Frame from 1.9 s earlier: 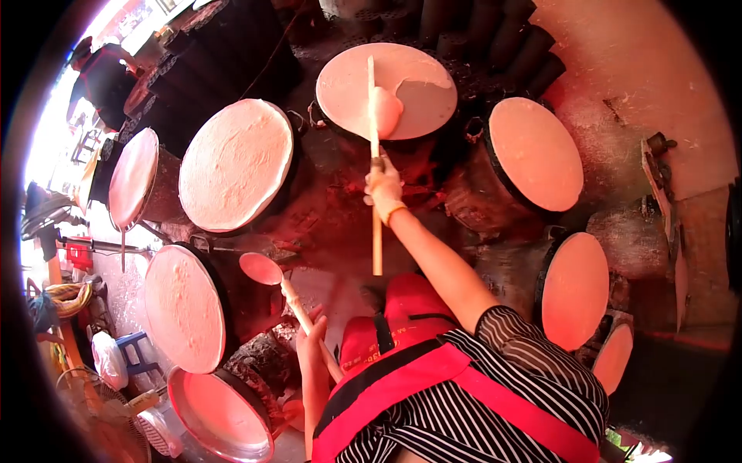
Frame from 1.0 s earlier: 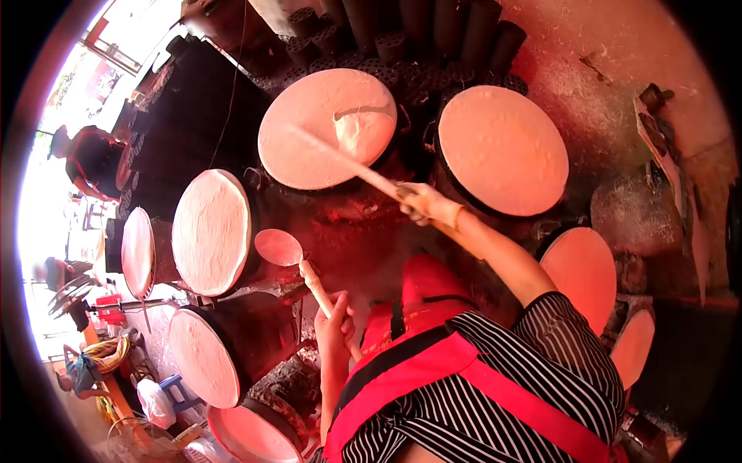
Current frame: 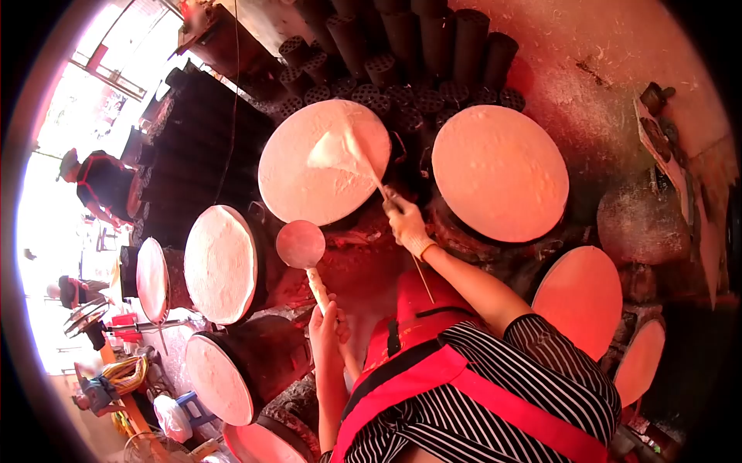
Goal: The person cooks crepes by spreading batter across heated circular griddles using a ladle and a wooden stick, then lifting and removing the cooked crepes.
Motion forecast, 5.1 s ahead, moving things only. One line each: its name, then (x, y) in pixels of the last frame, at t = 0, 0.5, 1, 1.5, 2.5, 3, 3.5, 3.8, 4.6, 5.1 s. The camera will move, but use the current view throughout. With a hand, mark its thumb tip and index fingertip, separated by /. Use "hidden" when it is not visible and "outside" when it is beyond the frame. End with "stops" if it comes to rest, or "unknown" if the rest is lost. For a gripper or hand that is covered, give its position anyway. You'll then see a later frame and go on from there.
ladle with pale handle: (314, 278) (313, 257) (305, 234) (304, 292) (263, 430) (244, 432) (201, 433) (184, 432) (147, 374) (203, 291)
long flat wooden stick: (388, 206) (403, 195) (405, 200) (423, 208) (231, 333) (230, 347) (174, 296) (155, 273) (151, 314) (249, 261)
thin round crepe: (220, 264) (220, 264) (220, 264) (220, 264) (220, 264) (232, 294) (180, 298) (160, 300) stops
left hand: (333, 304)/(336, 300) (323, 261)/(324, 270) (305, 232)/(313, 232) (304, 292)/(310, 293) (272, 433)/(272, 434) (247, 436)/(246, 430) unknown
right hand: (386, 201)/(384, 194) (412, 202)/(403, 194) (397, 190)/(390, 188) (431, 207)/(423, 207) (265, 337)/(267, 327) (231, 327)/(230, 324) unknown

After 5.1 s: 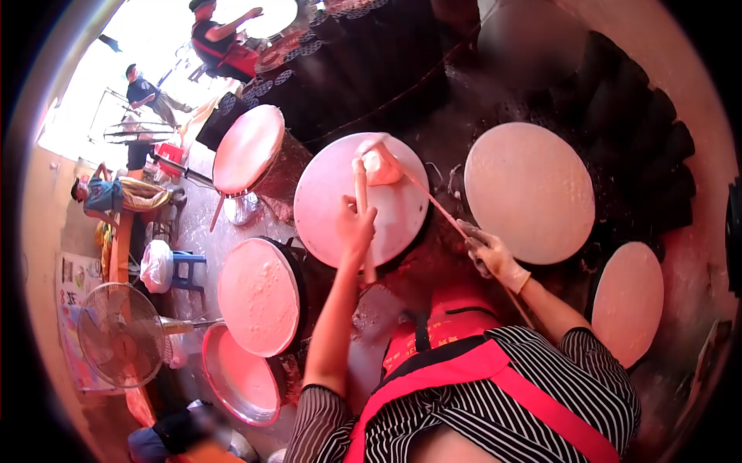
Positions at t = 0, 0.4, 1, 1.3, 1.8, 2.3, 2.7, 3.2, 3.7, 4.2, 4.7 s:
ladle with pale handle: (363, 211) (303, 171) (308, 332) (305, 341) (314, 351) (355, 363) (358, 373) (349, 370) (312, 357) (294, 413) (307, 405)
long flat wooden stick: (454, 226) (439, 224) (385, 235) (373, 230) (370, 240) (384, 238) (389, 223) (407, 232) (411, 297) (309, 279) (353, 300)
left hand: (370, 208)/(359, 206) (311, 176)/(317, 178) (329, 339)/(328, 348) (325, 349)/(323, 350) (333, 350)/(333, 351) (376, 359)/(372, 355) (381, 370)/(374, 365) (374, 371)/(367, 364) (330, 369)/(328, 358) (313, 421)/(312, 412) (326, 417)/(325, 406)
right hand: (467, 241)/(458, 225) (441, 245)/(443, 229) (383, 240)/(386, 227) (374, 232)/(373, 221) (369, 238)/(367, 230) (394, 238)/(388, 233) (397, 219)/(387, 217) (438, 228)/(429, 229) (434, 313)/(428, 304) (307, 277)/(308, 276) (350, 299)/(348, 293)

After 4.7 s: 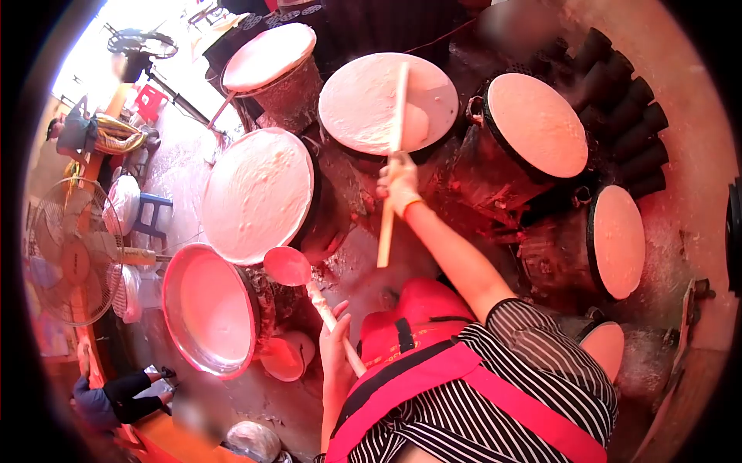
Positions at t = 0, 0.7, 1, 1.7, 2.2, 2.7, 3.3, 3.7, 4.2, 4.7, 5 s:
ladle with pale handle: (318, 301) (398, 214) (426, 187) (409, 178) (382, 162) (387, 126) (362, 329) (276, 395) (205, 343) (200, 266) (206, 250)
long flat wooden stick: (393, 162) (465, 143) (467, 94) (469, 127) (465, 143) (462, 143) (378, 143) (292, 143) (222, 99) (207, 71) (256, 92)
thin round crepe: (257, 196) (257, 196) (257, 196) (257, 196) (257, 196) (257, 196) (257, 196) (263, 217) (242, 186) (240, 40) (269, 68)
left hand: (347, 317)/(342, 304) (428, 229)/(417, 221) (455, 200)/(444, 198) (425, 193)/(421, 196) (392, 163)/(390, 171) (398, 123)/(399, 127) (363, 325)/(369, 320) (281, 392)/(282, 388) (206, 341)/(210, 334) (200, 270)/(206, 261) (208, 257)/(215, 247)
right hand: (391, 159)/(387, 156) (478, 147)/(466, 143) (468, 94)/(464, 92) (471, 129)/(465, 124) (473, 150)/(466, 141) (461, 136)/(454, 131) (388, 160)/(388, 165) (288, 150)/(298, 157) (221, 110)/(232, 108) (216, 47)/(218, 46) (261, 81)/(262, 81)

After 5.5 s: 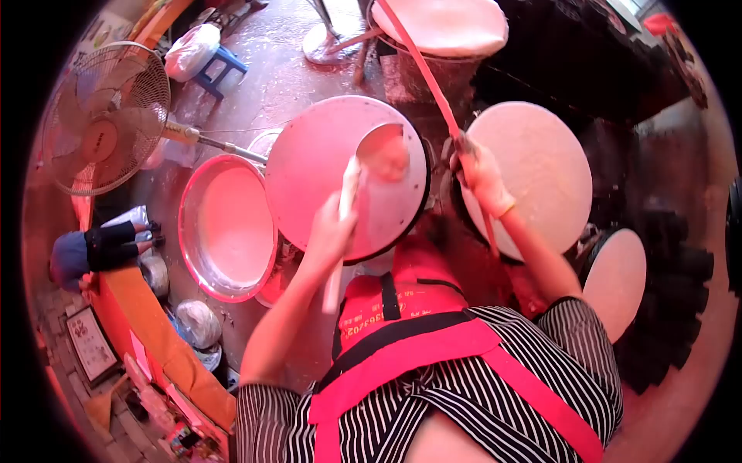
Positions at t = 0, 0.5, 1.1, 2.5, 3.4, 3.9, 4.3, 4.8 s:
ladle with pale handle: (350, 206) (277, 159) (237, 279) (362, 395) (346, 392) (289, 350) (286, 390) (288, 395)
long flat wooden stick: (450, 125) (386, 225) (332, 231) (377, 217) (406, 243) (414, 311) (253, 242) (334, 305)
left hand: (354, 205)/(352, 200) (270, 166)/(273, 165) (245, 283)/(246, 284) (358, 379)/(366, 379) (361, 397)/(351, 386) (291, 348)/(295, 353) (286, 385)/(291, 390) (291, 390)/(293, 393)
right hand: (456, 139)/(450, 146) (382, 243)/(393, 226) (331, 234)/(339, 217) (386, 216)/(374, 205) (441, 246)/(427, 237) (423, 330)/(417, 314) (253, 240)/(257, 230) (330, 311)/(337, 294)

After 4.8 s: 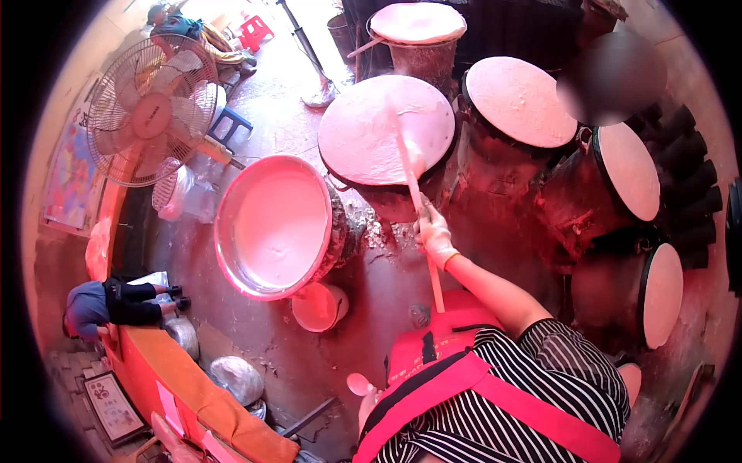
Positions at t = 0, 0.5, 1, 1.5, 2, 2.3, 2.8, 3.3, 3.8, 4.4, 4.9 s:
ladle with pale handle: (366, 389) (393, 329) (426, 330) (397, 308) (385, 246) (426, 226) (380, 182) (339, 184) (346, 231) (633, 253) (678, 351)
long flat wooden stick: (417, 206) (460, 179) (478, 160) (458, 128) (466, 146) (458, 153) (475, 165) (456, 174) (430, 221) (662, 327) (599, 458)
left hand: (369, 381)/(373, 384) (399, 326)/(403, 332) (434, 329)/(439, 330) (403, 304)/(405, 309) (399, 245)/(396, 247) (438, 231)/(437, 233) (393, 184)/(390, 188) (348, 179)/(346, 186) (353, 231)/(349, 235) (631, 254)/(627, 260) (678, 350)/(673, 354)
right hand: (416, 210)/(417, 197) (472, 183)/(463, 180) (488, 164)/(484, 172) (463, 126)/(455, 124) (467, 153)/(461, 147) (466, 156)/(459, 148) (480, 185)/(477, 174) (448, 178)/(446, 172) (440, 234)/(435, 216) (643, 348)/(639, 350) (591, 453)/(585, 458)

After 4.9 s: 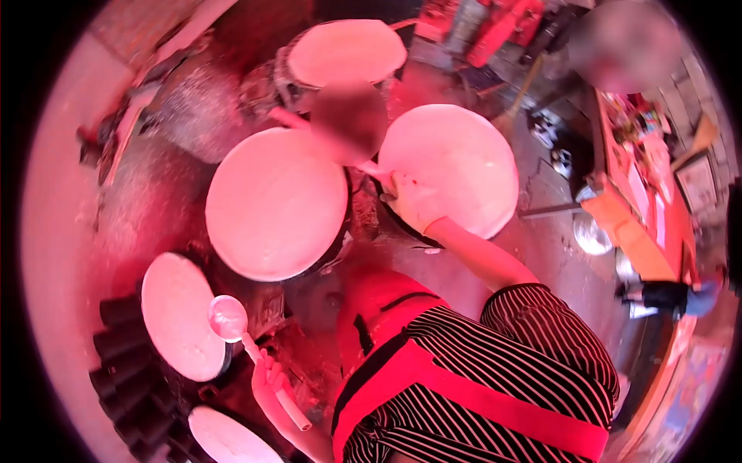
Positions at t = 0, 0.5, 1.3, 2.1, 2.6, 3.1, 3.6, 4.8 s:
ladle with pale handle: (255, 353) (225, 269) (326, 383) (573, 423) (579, 386) (628, 412) (646, 426) (586, 185)
long flat wooden stick: (365, 166) (395, 44) (404, 73) (529, 434) (576, 400) (598, 413) (625, 440) (575, 162)
thin round crepe: (449, 170) (443, 75) (356, 51) hidden hidden hidden hidden (577, 75)
left hand: (257, 358)/(263, 348) (224, 277)/(232, 271) (330, 385)/(331, 373) (577, 412)/(571, 417) (577, 386)/(575, 386) (631, 411)/(626, 413) (646, 429)/(645, 426) (592, 192)/(581, 185)
right hand: (388, 193)/(397, 184) (423, 46)/(429, 44) (400, 69)/(398, 69) (541, 410)/(536, 415) (570, 399)/(571, 403) (583, 408)/(588, 418) (612, 428)/(617, 439) (589, 179)/(579, 167)

